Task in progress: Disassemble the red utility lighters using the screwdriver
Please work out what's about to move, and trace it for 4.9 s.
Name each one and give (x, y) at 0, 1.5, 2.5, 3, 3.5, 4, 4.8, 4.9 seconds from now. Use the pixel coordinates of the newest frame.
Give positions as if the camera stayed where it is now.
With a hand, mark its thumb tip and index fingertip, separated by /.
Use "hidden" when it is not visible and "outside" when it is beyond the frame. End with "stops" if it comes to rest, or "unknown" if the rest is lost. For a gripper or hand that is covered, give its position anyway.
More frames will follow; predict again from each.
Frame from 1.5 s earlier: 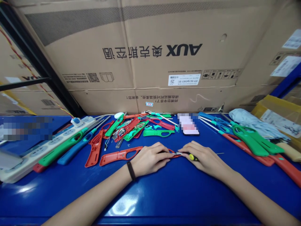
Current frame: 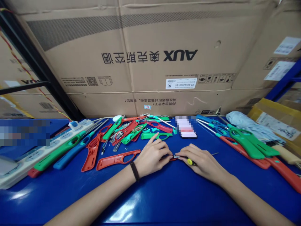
open red lighter body with metal nozzle: (173, 158) (166, 157) (166, 158) (167, 160) stops
left hand: (172, 156)/(173, 157) (168, 164)/(170, 155) (166, 163)/(170, 157) (167, 165)/(172, 160) (172, 160)/(173, 159) stops
right hand: (183, 159)/(176, 156) (180, 158)/(172, 153) (182, 158)/(180, 158) (182, 161)/(181, 161) (181, 159)/(180, 160) (181, 160)/(178, 158) stops

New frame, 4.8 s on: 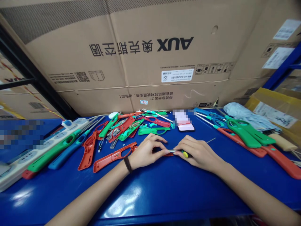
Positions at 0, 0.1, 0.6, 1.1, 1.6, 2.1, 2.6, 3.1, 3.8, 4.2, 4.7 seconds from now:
screwdriver with yellow and black handle: (187, 155) (187, 155) (187, 155) (187, 154) (187, 155) (188, 154) (188, 153) (187, 156) (187, 158) (186, 157) (180, 162)
left hand: (169, 152)/(169, 153) (169, 153)/(169, 154) (169, 151)/(169, 150) (168, 150)/(168, 153) (168, 153)/(168, 153) (169, 160)/(169, 150) (168, 158)/(170, 150) stops
right hand: (177, 153)/(175, 151) (177, 153)/(175, 151) (177, 152)/(174, 151) (177, 152)/(174, 151) (177, 153)/(174, 152) (177, 152)/(174, 152) (177, 153)/(174, 151) (178, 153)/(173, 152) (184, 153)/(173, 151) (184, 153)/(173, 153) (178, 154)/(175, 156)

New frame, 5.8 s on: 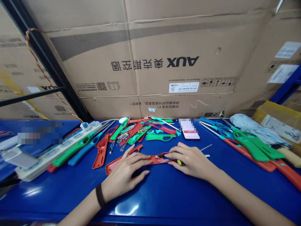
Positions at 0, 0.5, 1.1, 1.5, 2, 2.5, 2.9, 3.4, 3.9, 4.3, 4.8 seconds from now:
screwdriver with yellow and black handle: (181, 163) (172, 160) (172, 161) (172, 161) (173, 160) (174, 160) (170, 162) stops
clear lighter fuel tank: hidden hidden (123, 148) (135, 182) (148, 167) (152, 157) (149, 158) stops
left hand: (147, 172)/(154, 163) (121, 166)/(123, 155) (119, 150)/(117, 152) (127, 181)/(129, 176) (152, 170)/(151, 167) (152, 160)/(156, 158) (150, 161)/(154, 158) (152, 161)/(155, 159) stops
right hand: (172, 161)/(167, 157) (165, 162)/(165, 161) (165, 161)/(165, 163) (165, 161)/(163, 163) (165, 161)/(163, 161) (166, 159)/(164, 160) (161, 161)/(163, 162) stops

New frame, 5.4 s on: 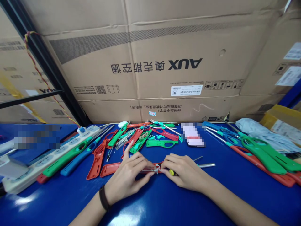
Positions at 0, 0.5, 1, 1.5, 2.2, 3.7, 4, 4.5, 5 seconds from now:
screwdriver with yellow and black handle: (174, 173) (174, 172) (174, 172) (174, 172) (174, 172) (174, 174) (175, 174) (175, 176) (179, 168)
right hand: (163, 171)/(164, 174) (164, 169)/(163, 172) (164, 169)/(162, 171) (164, 170)/(162, 171) (164, 169)/(162, 171) (164, 170)/(163, 172) (165, 170)/(162, 172) (166, 171)/(164, 174) (168, 165)/(166, 164)

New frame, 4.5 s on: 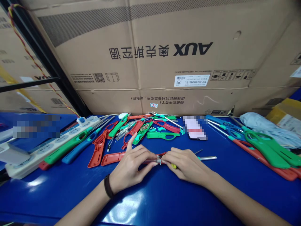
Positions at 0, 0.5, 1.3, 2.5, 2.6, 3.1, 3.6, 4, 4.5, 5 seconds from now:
screwdriver with yellow and black handle: (175, 166) (180, 159) (180, 160) (178, 161) (179, 159) (197, 144) (194, 146) (191, 149) (190, 150) (191, 146)
open red lighter body with metal nozzle: (162, 159) (166, 160) (167, 160) (169, 159) (170, 158) (170, 160) stops
clear lighter fuel tank: (152, 161) (152, 159) (154, 160) (158, 158) (158, 157) (159, 160) stops
small teal plastic trigger: hidden hidden hidden hidden hidden hidden hidden hidden (141, 134) (173, 141)
left hand: (156, 163)/(159, 162) (156, 160)/(159, 158) (158, 163)/(160, 159) (160, 190)/(171, 164) (160, 192)/(170, 162) (155, 187)/(162, 157) (121, 160)/(127, 141) (137, 139)/(136, 137) (143, 135)/(141, 134) (174, 144)/(173, 140)
right hand: (167, 162)/(164, 165) (169, 156)/(167, 155) (169, 165)/(165, 154) (170, 162)/(164, 155) (170, 164)/(163, 152) (183, 142)/(181, 140) (183, 143)/(180, 144) (180, 147)/(179, 148) (178, 150)/(175, 149) (179, 145)/(175, 139)

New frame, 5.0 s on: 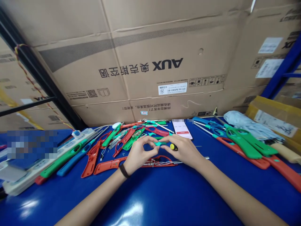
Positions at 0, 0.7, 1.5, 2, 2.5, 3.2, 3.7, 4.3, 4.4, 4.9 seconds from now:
screwdriver with yellow and black handle: (174, 148) (175, 152) (177, 150) (174, 154) (173, 157) (176, 156) (176, 159) (176, 157) stops
small teal plastic trigger: (159, 144) (162, 156) (162, 154) (157, 154) (155, 152) (161, 157) (162, 160) (162, 158) stops
left hand: (159, 147)/(159, 143) (159, 170)/(161, 164) (156, 165)/(159, 162) (154, 158)/(154, 154) (153, 154)/(155, 156) (159, 168)/(160, 164) (158, 167)/(161, 166) (158, 168)/(162, 166) (158, 167)/(163, 164) (162, 169)/(162, 164)
right hand: (164, 147)/(161, 142) (168, 153)/(164, 153) (168, 152)/(168, 152) (161, 158)/(156, 148) (161, 156)/(157, 153) (168, 157)/(167, 160) (169, 160)/(167, 163) (170, 157)/(168, 160) stops

